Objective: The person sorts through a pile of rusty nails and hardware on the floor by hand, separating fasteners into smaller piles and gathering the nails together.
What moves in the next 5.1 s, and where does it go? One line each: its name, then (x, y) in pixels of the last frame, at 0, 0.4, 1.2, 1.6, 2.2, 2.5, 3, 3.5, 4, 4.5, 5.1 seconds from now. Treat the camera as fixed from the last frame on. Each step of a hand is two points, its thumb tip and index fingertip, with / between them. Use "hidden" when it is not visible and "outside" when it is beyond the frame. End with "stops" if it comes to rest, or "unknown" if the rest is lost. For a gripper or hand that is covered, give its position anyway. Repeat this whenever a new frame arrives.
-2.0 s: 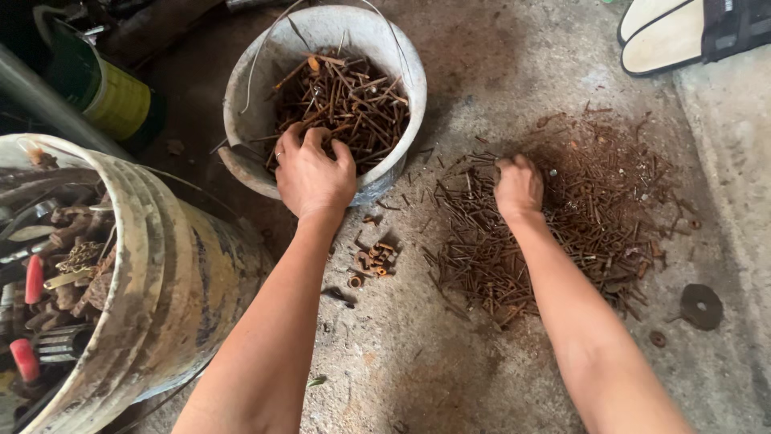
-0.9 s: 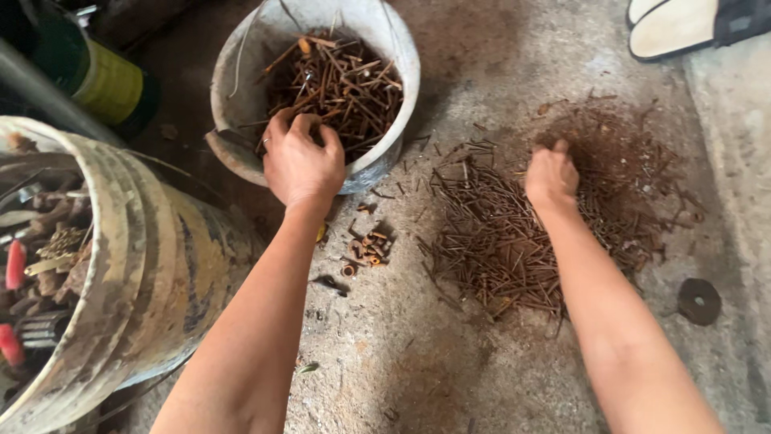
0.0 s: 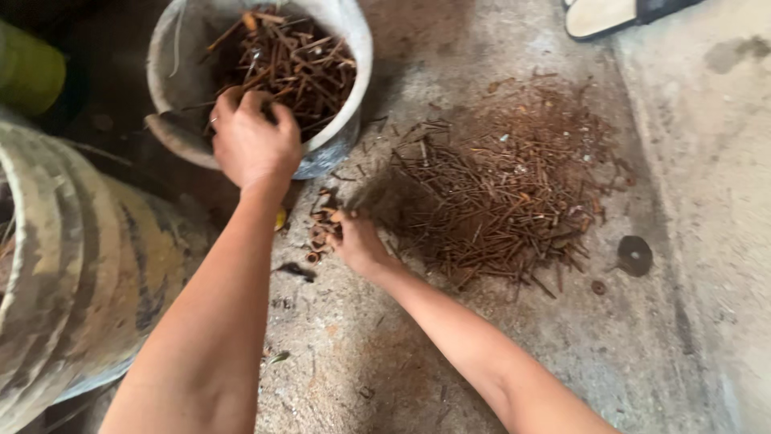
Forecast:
right hand: (332, 234)/(336, 211) (486, 180)/(478, 175) (486, 113)/(489, 100) (557, 147)/(555, 141) (544, 148)/(549, 143) (578, 162)/(578, 154) (546, 163)/(547, 154) (558, 164)/(559, 158) (530, 198)/(527, 192) (521, 179)/(531, 174) (368, 217)/(352, 210)

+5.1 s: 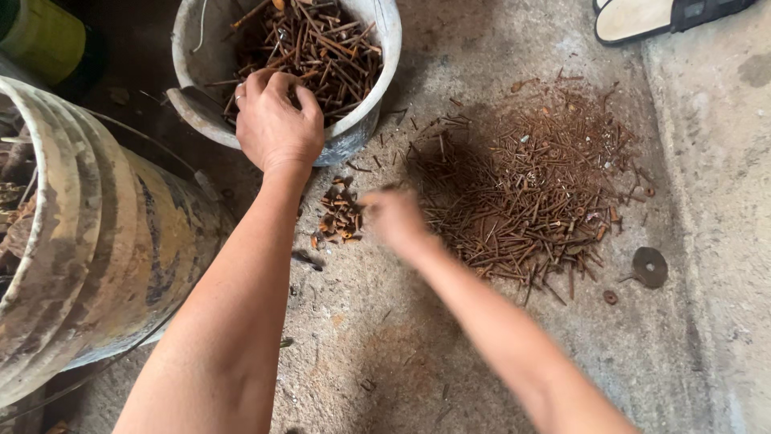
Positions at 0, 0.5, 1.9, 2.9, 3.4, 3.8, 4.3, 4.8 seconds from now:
thin metal pin: hidden hidden hidden (546, 184) (412, 182) hidden hidden hidden
right hand: (379, 213)/(363, 205) (478, 170)/(473, 162) (523, 193)/(535, 185) (547, 189)/(551, 180) (422, 188)/(421, 175) (566, 195)/(564, 188) (597, 196)/(601, 194) (398, 210)/(398, 195)

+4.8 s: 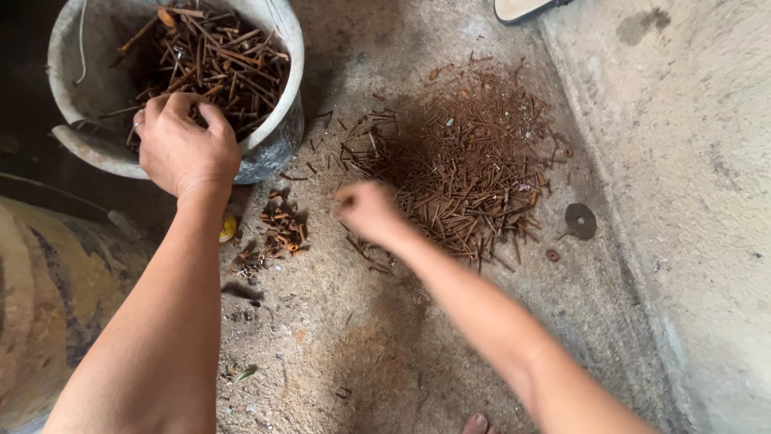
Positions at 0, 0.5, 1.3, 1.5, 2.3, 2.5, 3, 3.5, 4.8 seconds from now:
small rusty nut: (567, 152) (569, 162) (568, 178) (569, 179) (473, 166) (332, 215) (312, 224) stops
right hand: (335, 215)/(334, 200) (571, 176)/(567, 153) (563, 182)/(568, 170) (562, 178)/(567, 171) (469, 172)/(477, 153) (335, 228)/(333, 221) (468, 197)/(465, 190) (536, 194)/(541, 195) (526, 219)/(529, 215)

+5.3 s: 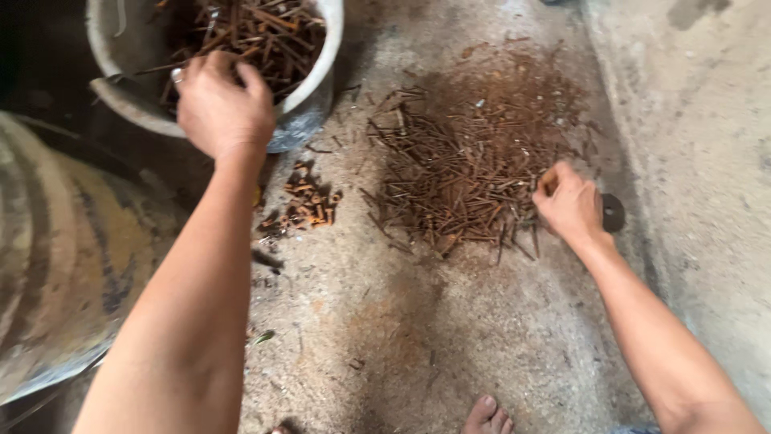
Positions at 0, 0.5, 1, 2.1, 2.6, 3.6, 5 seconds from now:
left hand: (242, 63)/(233, 67) (244, 66)/(238, 69) (241, 71)/(234, 74) (244, 72)/(238, 75) (244, 67)/(221, 52) (248, 68)/(235, 63) (263, 80)/(242, 70)
right hand: (540, 190)/(546, 183) (364, 203)/(361, 192) (437, 239)/(442, 238) (437, 129)/(438, 128) (477, 165)/(474, 161) (548, 233)/(548, 224) (465, 93)/(467, 97)

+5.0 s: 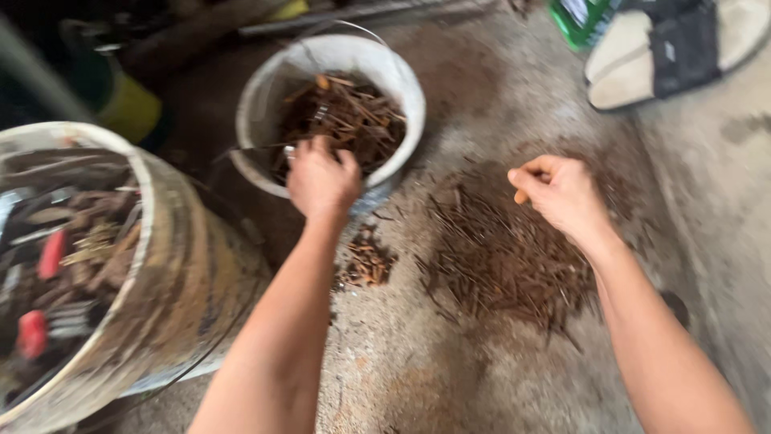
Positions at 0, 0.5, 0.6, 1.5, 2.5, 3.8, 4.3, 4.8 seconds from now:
long rusty nail: hidden hidden hidden (570, 284) (428, 149) hidden hidden hidden
right hand: (514, 177)/(516, 179) (571, 307)/(583, 308) (563, 314)/(579, 317) (566, 283)/(565, 276) (499, 161)/(492, 146) (556, 296)/(566, 293) (421, 252)/(425, 247) (456, 167)/(455, 164)

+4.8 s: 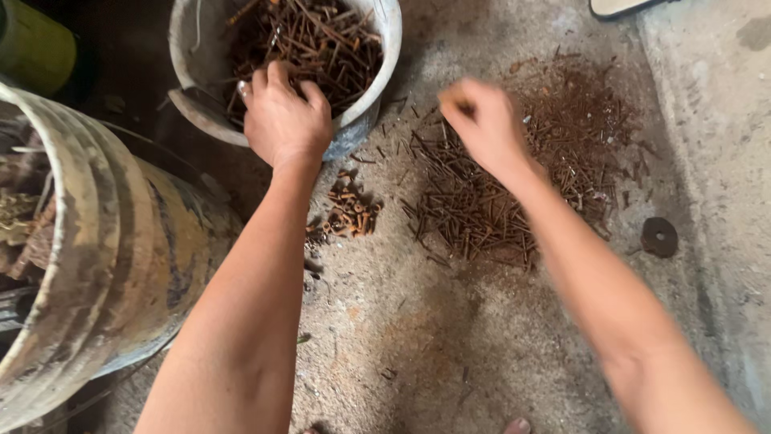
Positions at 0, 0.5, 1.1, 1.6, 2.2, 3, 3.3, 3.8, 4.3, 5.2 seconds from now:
long rusty nail: hidden hidden hidden hidden hidden hidden hidden (451, 149) (484, 98) hidden
left hand: (305, 84)/(291, 79) (302, 79)/(295, 79) (308, 83)/(300, 82) (311, 81)/(306, 83) (305, 81)/(298, 78) stops
right hand: (442, 103)/(441, 100) (485, 242)/(468, 236) (453, 136)/(445, 133) (458, 200)/(458, 198) (449, 41)/(456, 43) (442, 112)/(439, 113) (428, 167)/(436, 170) (460, 170)/(456, 169) (497, 82)/(499, 79) (518, 94)/(518, 94)

